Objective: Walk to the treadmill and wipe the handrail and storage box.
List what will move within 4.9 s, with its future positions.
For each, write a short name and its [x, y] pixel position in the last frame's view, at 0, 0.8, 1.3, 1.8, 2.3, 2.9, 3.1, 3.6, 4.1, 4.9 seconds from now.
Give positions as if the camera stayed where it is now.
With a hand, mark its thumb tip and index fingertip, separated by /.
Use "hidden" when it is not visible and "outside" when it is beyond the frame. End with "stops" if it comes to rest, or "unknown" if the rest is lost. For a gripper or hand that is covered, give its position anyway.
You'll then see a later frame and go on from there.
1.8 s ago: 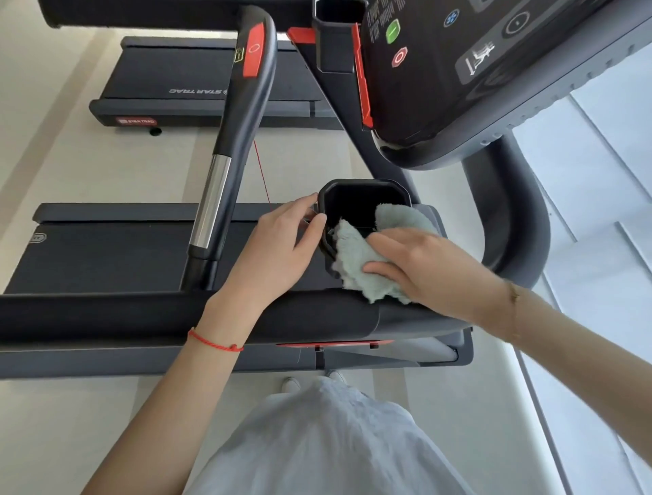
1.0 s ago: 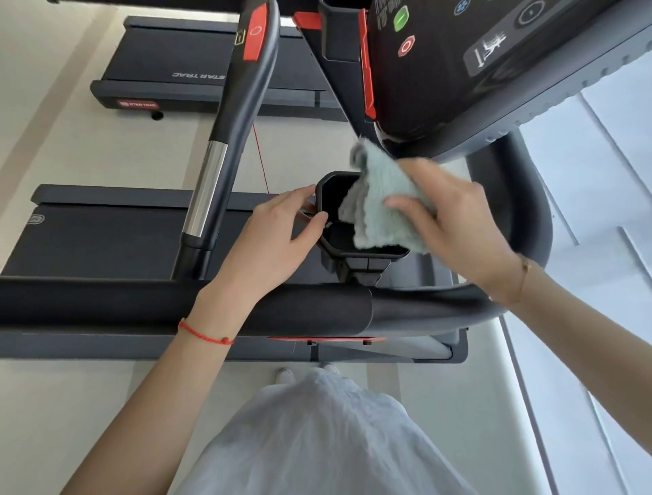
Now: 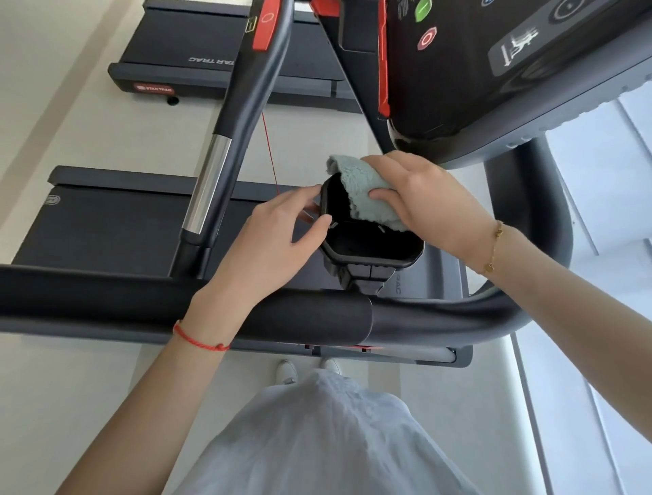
light green cleaning cloth: [367, 191] [391, 205] [358, 199] [354, 198] [362, 199] [394, 206] [402, 235] [401, 221] [358, 201] [352, 253]
left hand: [328, 215]/[324, 183] [325, 216]/[332, 187] [327, 216]/[325, 194] [328, 214]/[322, 186] [327, 214]/[326, 186] [326, 215]/[329, 194] [325, 215]/[329, 194] [326, 214]/[326, 189] [326, 214]/[324, 188] [289, 248]/[295, 208]
right hand: [374, 188]/[370, 160] [392, 206]/[401, 167] [359, 191]/[350, 163] [358, 190]/[349, 165] [367, 194]/[360, 166] [388, 198]/[410, 186] [395, 226]/[424, 237] [393, 216]/[414, 208] [365, 199]/[346, 163] [318, 248]/[345, 244]

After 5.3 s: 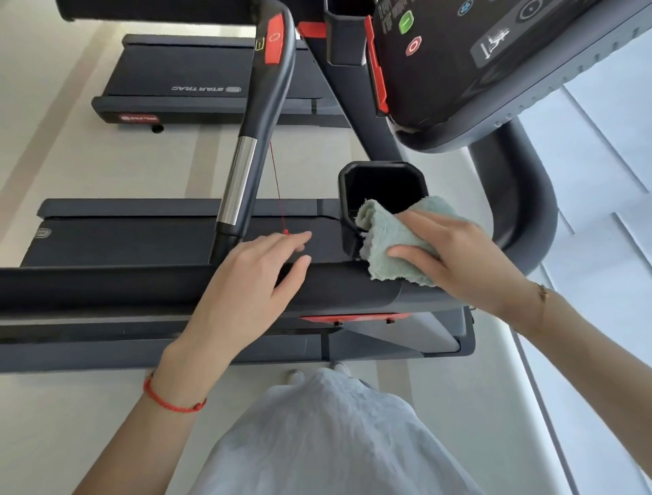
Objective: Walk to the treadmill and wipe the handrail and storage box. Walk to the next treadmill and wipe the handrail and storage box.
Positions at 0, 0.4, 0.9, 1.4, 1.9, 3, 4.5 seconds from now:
light green cleaning cloth: [401, 240] [336, 278] [310, 275] [247, 377] outside outside outside
left hand: [305, 258]/[309, 234] [262, 277]/[269, 259] [236, 297]/[240, 269] [141, 465]/[138, 424] outside outside outside
right hand: [392, 244]/[394, 226] [302, 304]/[304, 263] [272, 291]/[284, 262] [221, 412]/[205, 373] outside/[45, 485] outside outside

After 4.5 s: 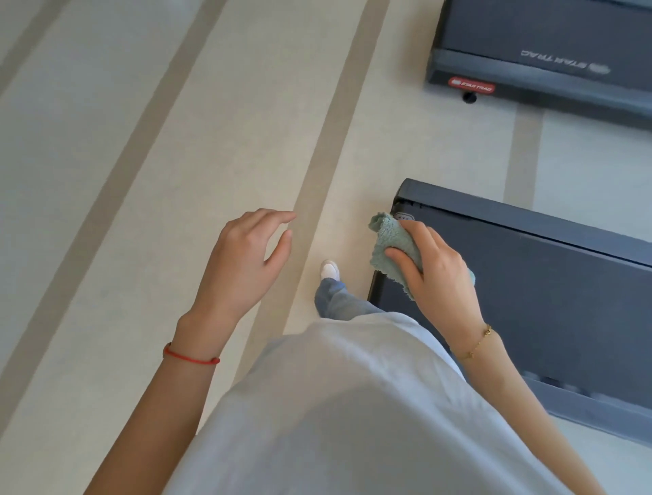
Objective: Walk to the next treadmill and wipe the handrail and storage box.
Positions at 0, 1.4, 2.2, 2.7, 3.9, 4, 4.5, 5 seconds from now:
light green cleaning cloth: [399, 253] outside outside outside outside outside outside outside
left hand: [283, 233]/[290, 219] outside outside outside outside outside outside outside
right hand: [393, 245]/[398, 230] outside outside outside outside outside outside outside

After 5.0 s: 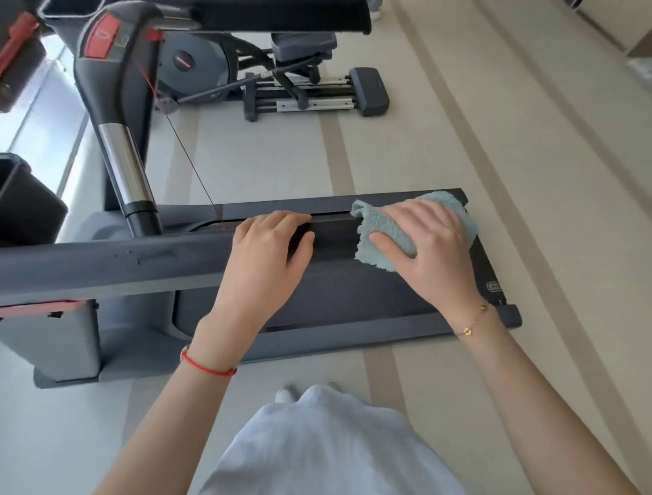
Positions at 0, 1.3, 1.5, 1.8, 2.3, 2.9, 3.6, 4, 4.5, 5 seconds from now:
light green cleaning cloth: [402, 232] [272, 240] [247, 245] [141, 253] [114, 258] [180, 250] [118, 256] [154, 244] [281, 245] [421, 234]
left hand: [305, 233]/[305, 222] [189, 241]/[193, 220] [112, 246]/[120, 228] [48, 241]/[65, 229] [33, 248]/[60, 240] [36, 247]/[59, 241] [38, 249]/[61, 241] [54, 249]/[78, 240] [184, 245]/[194, 232] [344, 229]/[338, 222]
right hand: [376, 227]/[385, 212] [232, 241]/[245, 222] [216, 261]/[211, 226] [95, 270]/[99, 232] [67, 269]/[87, 236] [141, 247]/[166, 227] [68, 260]/[97, 234] [116, 225]/[155, 237] [247, 235]/[264, 224] [408, 224]/[412, 213]

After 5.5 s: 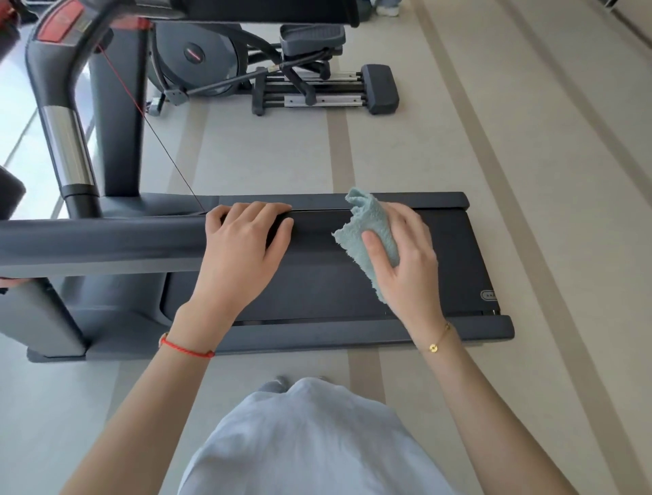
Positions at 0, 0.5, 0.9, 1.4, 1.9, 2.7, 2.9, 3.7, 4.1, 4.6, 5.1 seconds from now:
light green cleaning cloth: [369, 239] [353, 230] [344, 231] [177, 227] outside outside outside outside outside outside outside
left hand: [283, 218]/[284, 212] [283, 218]/[284, 211] [251, 224]/[254, 210] [85, 225]/[101, 211] outside outside outside outside outside stops
right hand: [370, 231]/[374, 211] [339, 217]/[347, 210] [317, 230]/[326, 204] [137, 229]/[160, 205] outside outside outside outside outside outside outside

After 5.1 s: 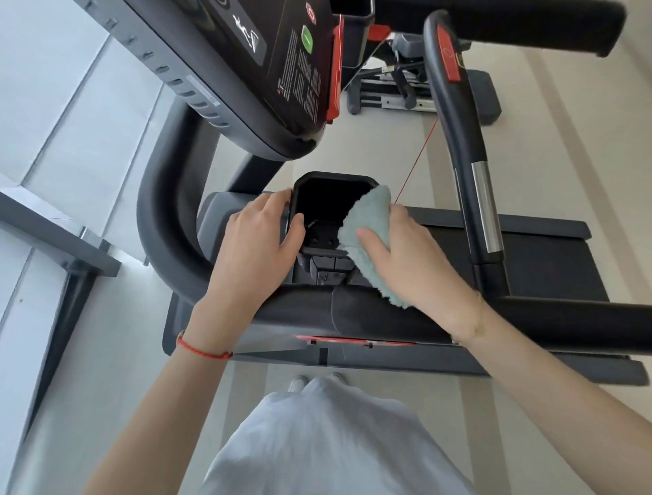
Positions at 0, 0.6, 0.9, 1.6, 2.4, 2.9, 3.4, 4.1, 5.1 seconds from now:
light green cleaning cloth: [373, 237] [369, 203] [320, 198] [369, 220] [324, 193] [347, 192] [353, 248] [373, 240] [321, 187]
left hand: [296, 216]/[290, 194] [297, 212]/[289, 191] [297, 215]/[289, 199] [298, 214]/[288, 194] [296, 216]/[289, 196] [298, 215]/[291, 190] [286, 208]/[290, 192] [294, 210]/[290, 188] [294, 244]/[286, 253]
right hand: [363, 227]/[380, 215] [355, 192]/[340, 165] [310, 191]/[292, 172] [358, 202]/[371, 184] [315, 194]/[298, 167] [338, 185]/[326, 166] [308, 256]/[336, 248] [340, 258]/[360, 249] [296, 232]/[284, 226]

